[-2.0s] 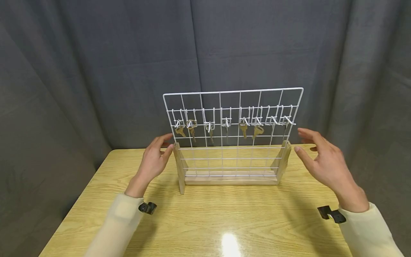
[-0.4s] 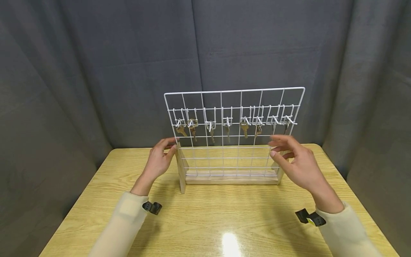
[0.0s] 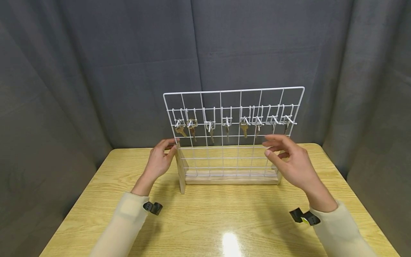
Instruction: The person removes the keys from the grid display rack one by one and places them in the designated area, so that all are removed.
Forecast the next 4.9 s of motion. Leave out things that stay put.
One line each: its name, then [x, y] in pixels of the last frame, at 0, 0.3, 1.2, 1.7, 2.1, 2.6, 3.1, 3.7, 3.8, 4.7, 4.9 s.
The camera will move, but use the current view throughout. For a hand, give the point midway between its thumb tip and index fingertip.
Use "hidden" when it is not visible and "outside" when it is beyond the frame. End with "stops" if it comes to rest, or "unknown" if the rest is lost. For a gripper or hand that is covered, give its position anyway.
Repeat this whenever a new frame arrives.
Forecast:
right hand: [262, 144] [259, 143] [245, 142] [235, 143] [230, 142] [222, 142] [215, 143] [205, 143] [204, 143] [190, 140] [188, 139]

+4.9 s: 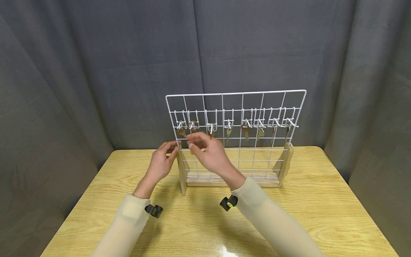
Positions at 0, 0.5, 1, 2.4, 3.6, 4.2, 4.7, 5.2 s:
square-headed metal key on a ring: [182, 131] [182, 131] [182, 131] [178, 136] [179, 142] [179, 143] [179, 147] [182, 154]
right hand: [190, 140] [188, 137] [187, 136] [183, 138] [182, 139] [181, 139] [182, 144] [185, 151]

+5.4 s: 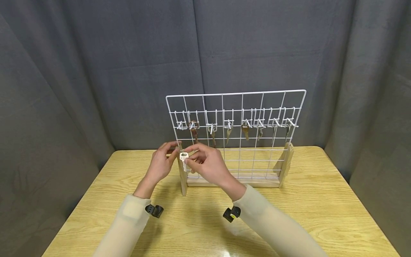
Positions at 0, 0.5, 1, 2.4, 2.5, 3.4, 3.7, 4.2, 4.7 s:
square-headed metal key on a ring: [184, 158] [188, 165] [190, 173] [192, 188] [192, 189] [193, 201] [194, 202] stops
right hand: [187, 155] [191, 163] [193, 169] [196, 183] [196, 185] [196, 193] [197, 195] [199, 198] [198, 198]

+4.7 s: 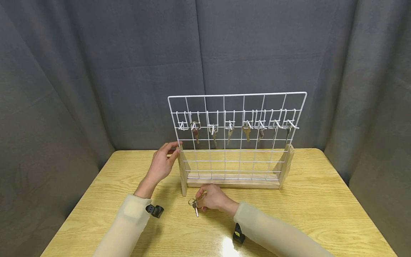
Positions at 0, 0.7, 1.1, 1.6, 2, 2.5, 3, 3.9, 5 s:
right hand: [198, 198] [199, 200] [200, 199] [200, 192] [200, 187] [200, 177] [199, 168] [199, 153] [199, 137]

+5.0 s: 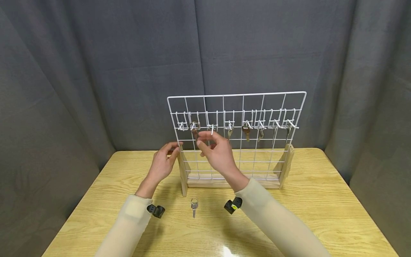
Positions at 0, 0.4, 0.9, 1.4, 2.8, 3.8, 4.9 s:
metal key on a ring: [195, 131] [195, 131] [194, 132] [194, 134] [192, 140] [196, 157] [201, 174]
right hand: [199, 138] [197, 137] [195, 136] [195, 137] [196, 142] [198, 154] [204, 168]

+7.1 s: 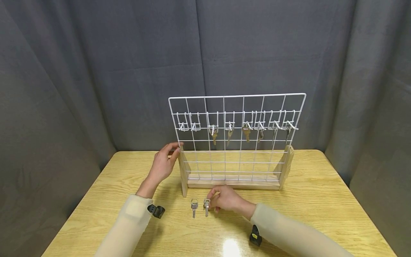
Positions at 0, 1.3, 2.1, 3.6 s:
right hand: [209, 198] [212, 200] [213, 188] [215, 170]

